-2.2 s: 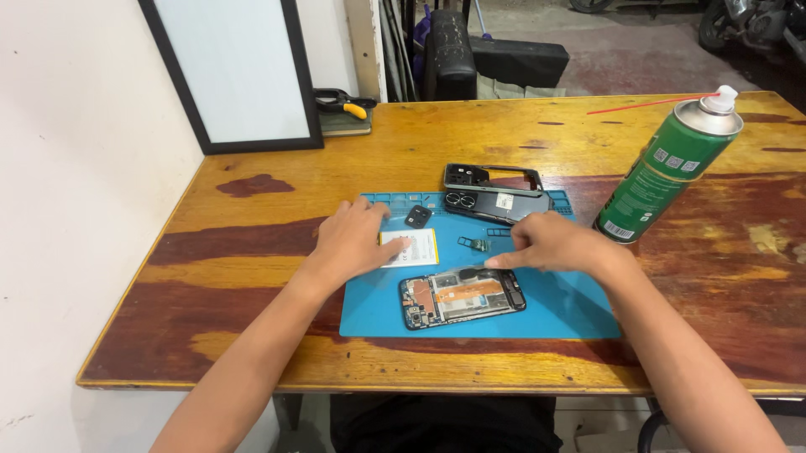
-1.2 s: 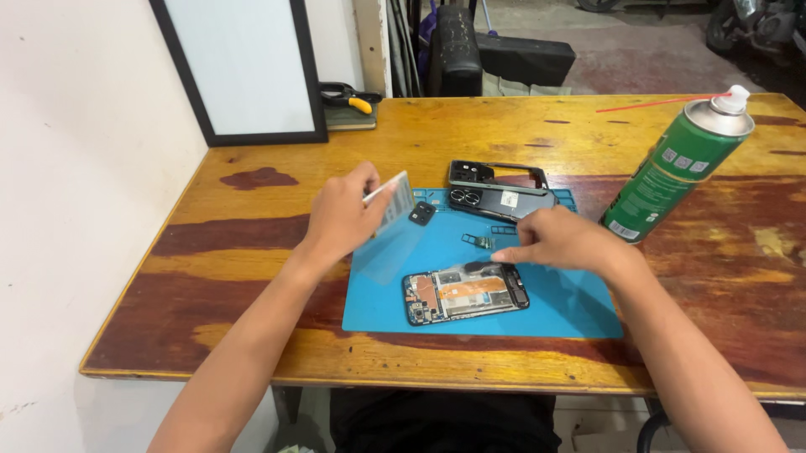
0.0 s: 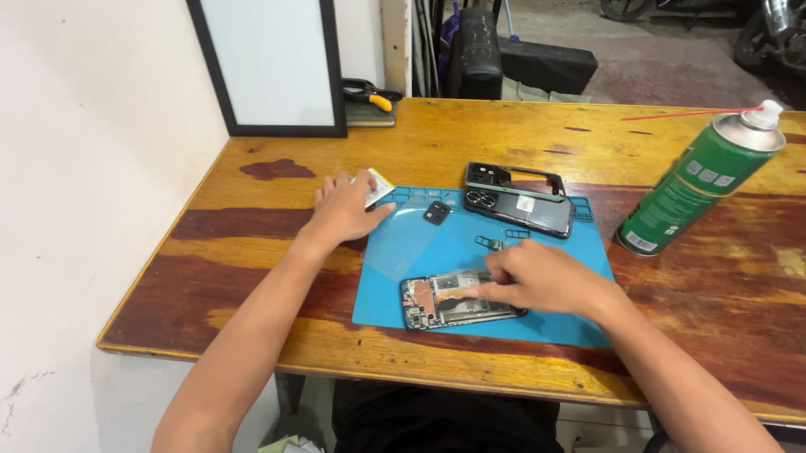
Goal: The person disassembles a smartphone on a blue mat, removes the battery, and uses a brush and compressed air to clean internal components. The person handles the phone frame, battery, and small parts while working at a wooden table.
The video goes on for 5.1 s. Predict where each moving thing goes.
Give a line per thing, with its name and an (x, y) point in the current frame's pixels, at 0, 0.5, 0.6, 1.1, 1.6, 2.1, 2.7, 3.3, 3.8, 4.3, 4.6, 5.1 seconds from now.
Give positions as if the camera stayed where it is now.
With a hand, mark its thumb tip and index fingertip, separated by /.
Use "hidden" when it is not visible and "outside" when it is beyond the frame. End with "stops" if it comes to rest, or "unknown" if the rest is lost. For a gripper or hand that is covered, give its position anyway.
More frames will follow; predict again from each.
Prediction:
white and yellow phone battery: (375, 186) (375, 183) (377, 182) (376, 182) (359, 186) (359, 194) stops
opened smartphone chassis: (458, 299) (458, 299) (458, 299) (458, 299) (458, 299) (458, 299) (458, 299) (458, 299) (458, 299) (438, 301) (449, 298) (450, 305)
black cleaning brush: (478, 291) (455, 312) (443, 325) (437, 320) (435, 318) (437, 319) (464, 287) (466, 285) (464, 286) (493, 286) (505, 281) (475, 281)
left hand: (390, 210)/(372, 186) (398, 213)/(375, 183) (402, 211)/(375, 181) (407, 215)/(377, 183) (416, 220)/(379, 168) (425, 234)/(407, 175) (429, 295)/(433, 209) (429, 295)/(432, 214) stops
right hand: (471, 294)/(513, 292) (447, 341)/(459, 303) (444, 361)/(439, 308) (430, 346)/(426, 300) (426, 340)/(421, 299) (431, 338)/(435, 300) (452, 294)/(472, 292) (445, 295)/(464, 297) (439, 294)/(458, 294) (495, 288)/(531, 297) (513, 283)/(547, 292) (466, 289)/(497, 287)

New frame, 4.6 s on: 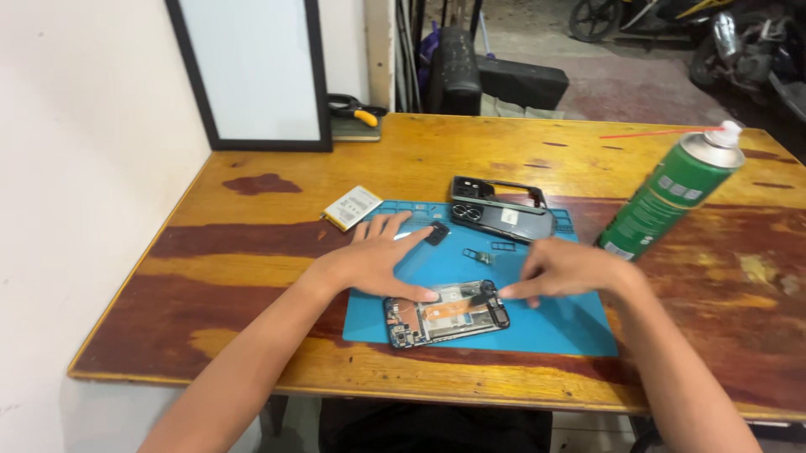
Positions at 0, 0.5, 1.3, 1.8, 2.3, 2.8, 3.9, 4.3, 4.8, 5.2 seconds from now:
opened smartphone chassis: (447, 313) (447, 320) (447, 315) (444, 317) (453, 315) (458, 249) (456, 256) stops
black cleaning brush: (499, 294) (471, 296) (493, 261) (465, 309) (466, 310) (493, 245) (460, 276) (456, 281) stops
left hand: (428, 306)/(428, 230) (426, 308)/(429, 233) (428, 300)/(428, 236) (430, 273)/(430, 238) (434, 268)/(434, 247) (442, 247)/(442, 236) (439, 254)/(430, 239) (442, 254)/(434, 231) (442, 248)/(440, 226) (440, 246)/(443, 223)
right hand: (506, 296)/(539, 304) (463, 304)/(492, 301) (485, 270)/(520, 264) (477, 343)/(470, 286) (477, 351)/(479, 287) (490, 258)/(493, 246) (486, 269)/(446, 243) (491, 274)/(446, 241) (489, 271)/(448, 238) (491, 279)/(450, 239)

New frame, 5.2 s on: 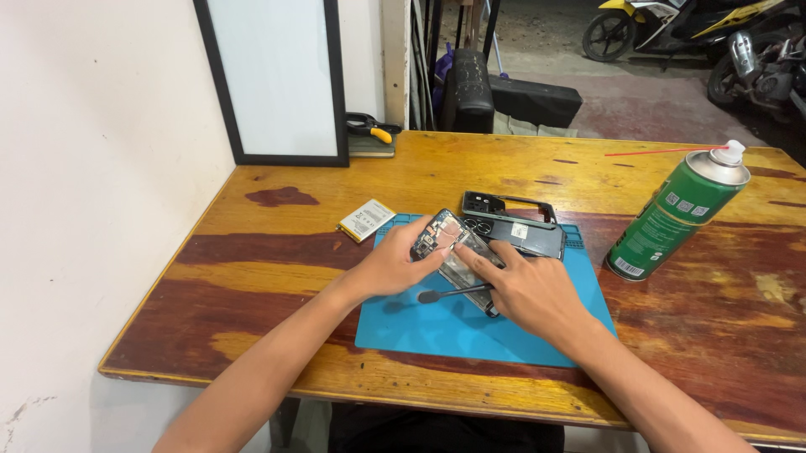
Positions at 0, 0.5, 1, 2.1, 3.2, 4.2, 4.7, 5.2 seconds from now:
opened smartphone chassis: (458, 262) (457, 259) (459, 259) (458, 274) (474, 291) stops
black cleaning brush: (460, 291) (454, 293) (456, 292) (458, 294) (490, 242) (489, 237) (493, 249) (497, 251)
left hand: (448, 252)/(451, 230) (447, 251)/(449, 237) (446, 239)/(452, 233) (449, 248)/(449, 248) (462, 263)/(464, 265) (464, 268)/(472, 252) (466, 272)/(471, 250) (460, 264)/(468, 245)
right hand: (498, 285)/(458, 245) (492, 283)/(454, 247) (494, 286)/(457, 249) (494, 291)/(455, 253) (473, 256)/(464, 258) (476, 253)/(460, 253) (472, 261)/(461, 260) (472, 259)/(464, 260)

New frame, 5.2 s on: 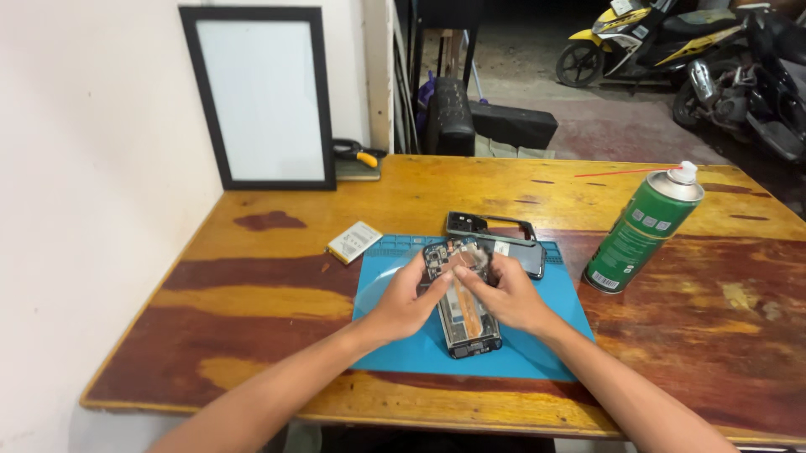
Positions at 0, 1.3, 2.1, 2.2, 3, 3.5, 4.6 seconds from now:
opened smartphone chassis: (462, 299) (449, 306) (437, 307) (442, 309) (453, 314) (454, 316) (439, 306)
black cleaning brush: (485, 264) (486, 274) (490, 284) (485, 285) (492, 268) (488, 267) (507, 253)
left hand: (450, 278)/(456, 260) (440, 268)/(446, 266) (441, 277)/(443, 250) (452, 284)/(456, 238) (462, 316)/(457, 242) (464, 331)/(466, 254) (432, 306)/(463, 247)
right hand: (461, 273)/(454, 275) (465, 277)/(477, 284) (471, 280)/(466, 260) (467, 280)/(461, 261) (483, 272)/(476, 258) (478, 274)/(473, 264) (479, 265)/(470, 256)

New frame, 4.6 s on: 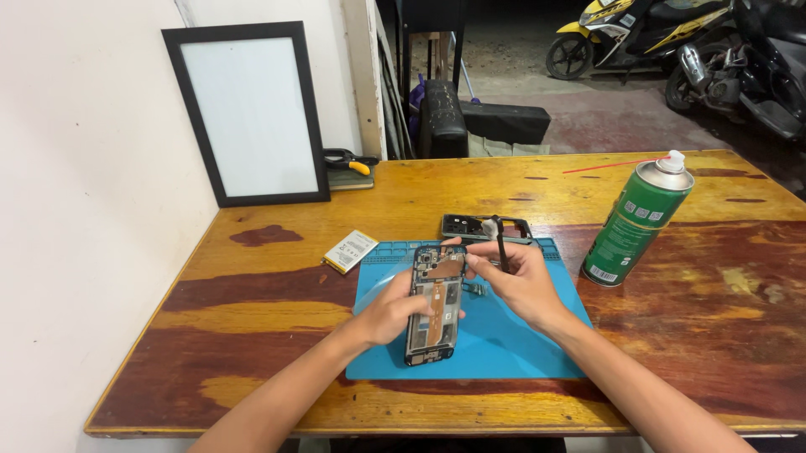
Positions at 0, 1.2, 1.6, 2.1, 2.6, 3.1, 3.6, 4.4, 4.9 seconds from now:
opened smartphone chassis: (435, 305) (423, 304) (432, 309) (433, 308) (413, 277) (404, 269) (388, 257) (382, 252) (382, 252)
black cleaning brush: (501, 248) (479, 238) (475, 246) (473, 247) (467, 256) (466, 259) (463, 261) (469, 260) (507, 230)
left hand: (428, 306)/(457, 245) (418, 300)/(455, 247) (448, 296)/(461, 255) (443, 280)/(461, 246) (382, 228)/(430, 232) (369, 222)/(425, 234) (351, 212)/(412, 233) (344, 209)/(403, 228) (347, 211)/(401, 228)
right hand: (474, 262)/(465, 253) (470, 264)/(461, 268) (471, 265)/(468, 275) (476, 274)/(472, 275) (465, 275)/(462, 277) (462, 275)/(461, 281) (460, 279)/(461, 287) (463, 275)/(463, 283) (497, 250)/(493, 256)

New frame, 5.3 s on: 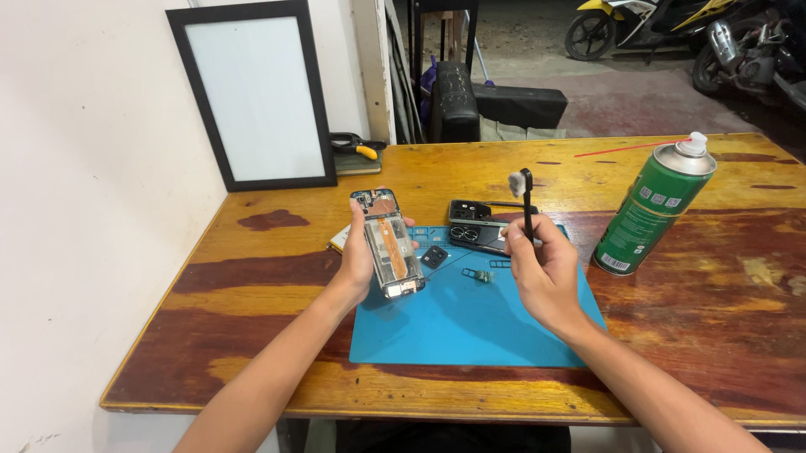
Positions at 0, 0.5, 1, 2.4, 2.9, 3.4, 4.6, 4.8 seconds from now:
opened smartphone chassis: (387, 243) (398, 250) (403, 252) (405, 254) stops
black cleaning brush: (528, 211) (456, 294) (443, 282) (439, 295) (429, 308) (418, 321) (416, 331) (419, 330)
left hand: (352, 202)/(408, 221) (360, 206)/(423, 228) (362, 207)/(421, 221) (371, 208)/(429, 230) (373, 211)/(426, 226) (376, 212)/(430, 231) (378, 212)/(433, 232) (376, 212)/(428, 227)
right hand: (511, 230)/(506, 234) (440, 322)/(432, 282) (449, 304)/(442, 282) (449, 307)/(445, 293) (442, 318)/(436, 300) (446, 323)/(436, 308) (444, 331)/(442, 308) (444, 331)/(438, 305)

